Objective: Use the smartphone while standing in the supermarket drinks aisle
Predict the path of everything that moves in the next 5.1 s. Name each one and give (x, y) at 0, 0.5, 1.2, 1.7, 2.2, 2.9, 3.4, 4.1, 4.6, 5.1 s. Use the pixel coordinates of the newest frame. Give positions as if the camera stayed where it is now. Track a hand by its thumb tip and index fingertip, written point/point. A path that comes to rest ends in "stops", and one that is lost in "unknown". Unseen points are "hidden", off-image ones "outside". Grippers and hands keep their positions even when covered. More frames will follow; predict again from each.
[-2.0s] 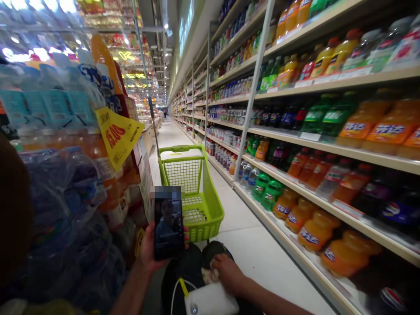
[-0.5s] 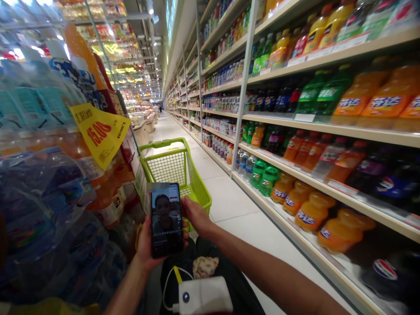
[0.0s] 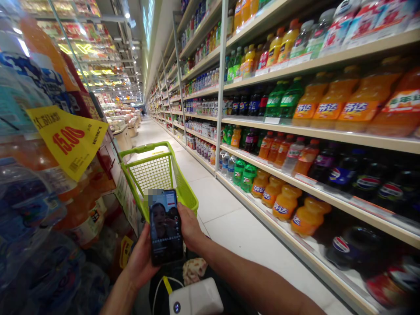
black smartphone: (165, 227) (165, 222) (164, 224) (162, 222) (162, 220) stops
left hand: (156, 216)/(169, 216) (157, 223)/(167, 221) (154, 225)/(163, 219) (153, 222)/(162, 216) stops
right hand: (179, 194)/(172, 205) (180, 194)/(171, 203) (170, 210)/(165, 203) (166, 218)/(164, 203) (168, 204)/(163, 203) (162, 221)/(161, 207) (161, 226)/(160, 208) (167, 207)/(165, 209) (165, 241)/(162, 215) (162, 231)/(169, 204)

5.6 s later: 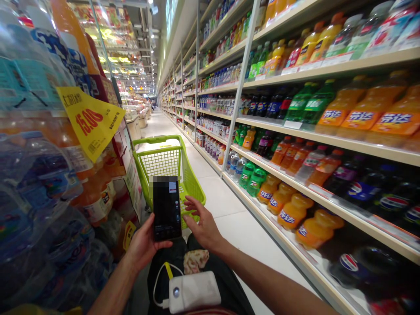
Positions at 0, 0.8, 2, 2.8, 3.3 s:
right hand: (186, 209)/(185, 191) (179, 231)/(170, 222) (182, 231)/(173, 219) (176, 243)/(167, 232) (179, 226)/(170, 214)

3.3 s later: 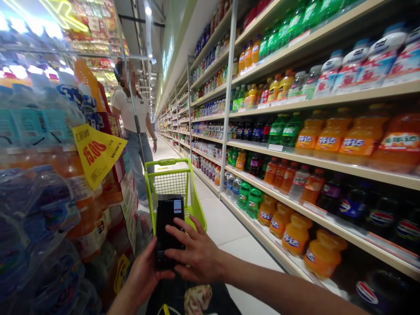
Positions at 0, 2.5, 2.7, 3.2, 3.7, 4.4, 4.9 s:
black smartphone: (171, 230) hidden (155, 217) (157, 222) (162, 222) (165, 222) (180, 236)
right hand: (178, 255)/(169, 242) (183, 232)/(174, 226) (188, 238)/(176, 228) (184, 243)/(174, 232) (175, 262)/(164, 252) (175, 268)/(163, 256) (194, 244)/(195, 213)

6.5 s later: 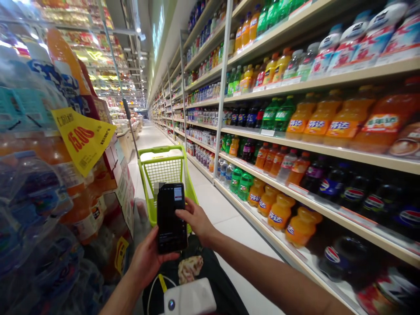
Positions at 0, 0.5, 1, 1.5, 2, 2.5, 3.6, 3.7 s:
black smartphone: (172, 218) (173, 221) (167, 215) (166, 214) (174, 221) (183, 221) (173, 218) (174, 219)
left hand: (163, 220)/(172, 216) (165, 222)/(169, 216) (157, 217)/(168, 213) (158, 217)/(167, 211) (166, 220)/(178, 217) (174, 214)/(188, 211) (160, 211)/(180, 207) (161, 212)/(180, 207)
right hand: (176, 203)/(177, 191) (170, 190)/(176, 173) (170, 233)/(168, 211) (170, 232)/(171, 205) (186, 215)/(186, 199) (199, 212)/(194, 202) (189, 214)/(186, 198) (189, 215)/(186, 199)

